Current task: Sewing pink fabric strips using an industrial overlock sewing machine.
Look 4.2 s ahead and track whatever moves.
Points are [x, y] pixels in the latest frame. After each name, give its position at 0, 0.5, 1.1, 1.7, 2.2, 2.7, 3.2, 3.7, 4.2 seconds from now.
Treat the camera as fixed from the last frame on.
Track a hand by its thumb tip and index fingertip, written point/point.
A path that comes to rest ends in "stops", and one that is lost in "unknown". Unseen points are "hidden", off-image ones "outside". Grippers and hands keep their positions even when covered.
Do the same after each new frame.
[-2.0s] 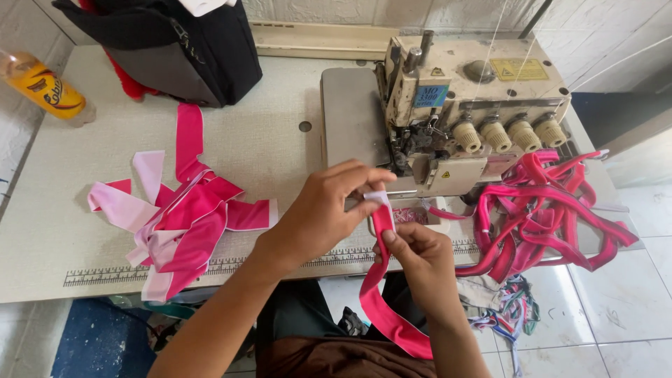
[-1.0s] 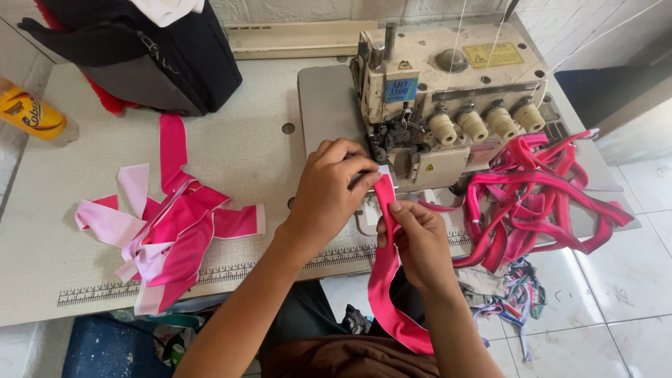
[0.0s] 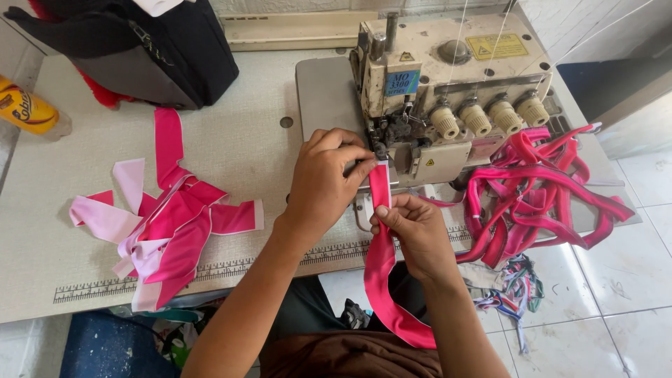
long pink fabric strip: [377, 275] [378, 275] [382, 271] [398, 244] [379, 243] [398, 246] [404, 231] [402, 223] [387, 207]
left hand: [373, 161]/[372, 160] [374, 160]/[372, 157] [362, 158]/[364, 157] [370, 228]/[365, 213] [381, 255]/[402, 274] [403, 276]/[417, 289] [418, 296]/[408, 311] [412, 305]/[406, 317] [393, 281]/[386, 272]
right hand: [378, 208]/[380, 208] [381, 208]/[380, 208] [390, 216]/[384, 219] [387, 253]/[390, 255] [414, 265]/[404, 238] [395, 229]/[398, 247] [402, 238]/[393, 257] [407, 238]/[394, 260] [386, 196]/[376, 217]

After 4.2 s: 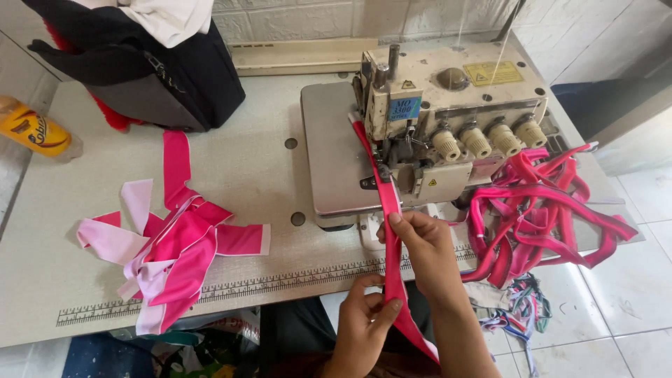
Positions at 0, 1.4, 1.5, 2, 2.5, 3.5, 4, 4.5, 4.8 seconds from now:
long pink fabric strip: [393, 226] [392, 212] [392, 212] [393, 209] [394, 201] stops
left hand: [400, 299]/[392, 290] [404, 293]/[408, 296] [402, 294]/[405, 297] [401, 293]/[407, 293] [397, 290]/[402, 288] [405, 297]/[408, 300] [402, 296]/[416, 306] [403, 296]/[414, 307] [396, 293]/[408, 311]
right hand: [392, 215]/[382, 235] [393, 213]/[380, 231] [392, 227]/[381, 244] [390, 239]/[382, 261] [394, 223]/[384, 238] [392, 234]/[386, 242] [395, 239]/[389, 250] [391, 246]/[386, 249] [383, 256]/[387, 268]

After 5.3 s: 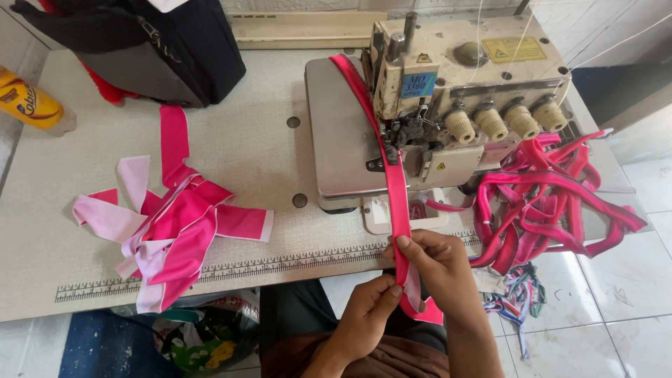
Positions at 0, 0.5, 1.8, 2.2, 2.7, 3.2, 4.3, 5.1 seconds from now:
left hand: [402, 286]/[412, 303] [404, 286]/[407, 291] [408, 298]/[406, 301] [403, 290]/[405, 301] [388, 286]/[388, 292] [392, 297]/[410, 311] [400, 274]/[407, 292] [396, 281]/[405, 277]
right hand: [399, 237]/[387, 254] [401, 221]/[388, 245] [406, 236]/[392, 251] [403, 208]/[388, 223] [399, 233]/[390, 244] [399, 255]/[393, 264] [399, 202]/[390, 209] [406, 244]/[388, 266]

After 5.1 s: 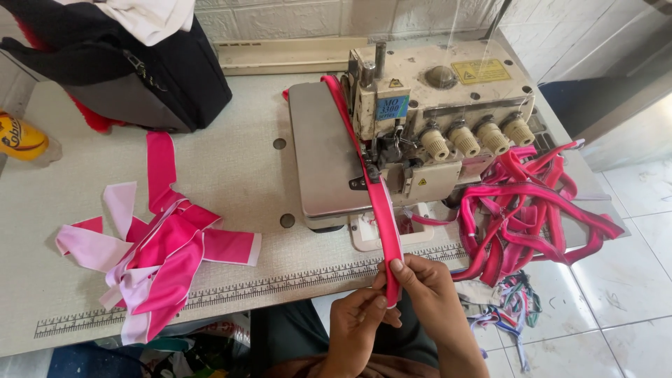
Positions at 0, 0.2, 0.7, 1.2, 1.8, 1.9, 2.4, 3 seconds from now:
long pink fabric strip: [375, 187] [375, 187] [371, 183] [366, 171] [358, 142] [356, 132] [341, 90] [299, 64]
left hand: [385, 298]/[395, 293] [381, 297]/[391, 302] [376, 296]/[385, 300] [311, 238]/[323, 253] [341, 73]/[349, 77] [346, 71]/[347, 79] [327, 39]/[327, 49] [269, 14]/[272, 23]
right hand: [393, 260]/[376, 283] [391, 258]/[376, 281] [388, 236]/[376, 263] [384, 206]/[373, 229] [385, 214]/[378, 232] [386, 211]/[378, 231] [380, 200]/[383, 231] [396, 222]/[399, 245]

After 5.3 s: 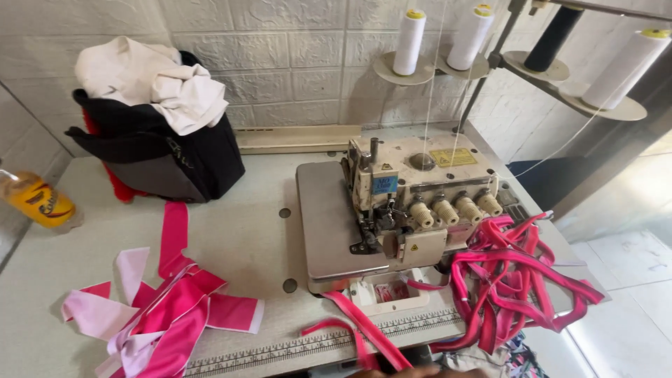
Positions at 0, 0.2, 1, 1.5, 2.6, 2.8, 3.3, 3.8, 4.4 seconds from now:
long pink fabric strip: hidden [421, 335] [313, 347] [250, 268] [343, 291] [338, 286] [354, 271] [365, 273] [362, 284]

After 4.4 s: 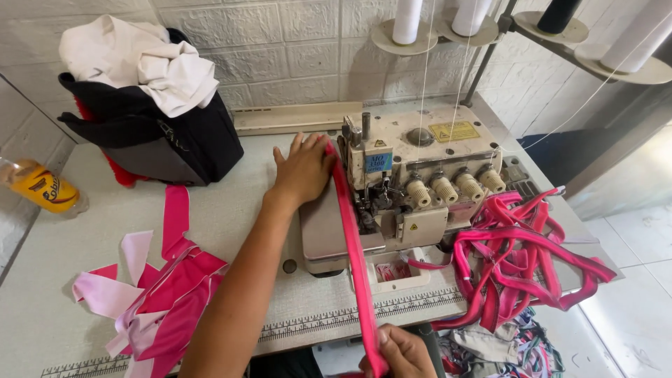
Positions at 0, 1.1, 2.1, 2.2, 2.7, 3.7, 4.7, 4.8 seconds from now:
long pink fabric strip: [357, 262] [357, 242] [351, 247] [356, 249] [344, 266] [331, 298] [304, 283] [304, 285]
left hand: [333, 152]/[328, 136] [310, 140]/[324, 134] [342, 329]/[351, 245] [350, 332]/[360, 251] [337, 257]/[343, 255] [330, 326]/[360, 266] [335, 294]/[335, 283] [335, 290]/[334, 281]
right hand: [377, 329]/[367, 357] [364, 304]/[362, 286] [348, 280]/[345, 265] [346, 283]/[342, 268] [387, 279]/[373, 262] [377, 285]/[384, 278] [361, 290]/[365, 295] [365, 289]/[370, 291]

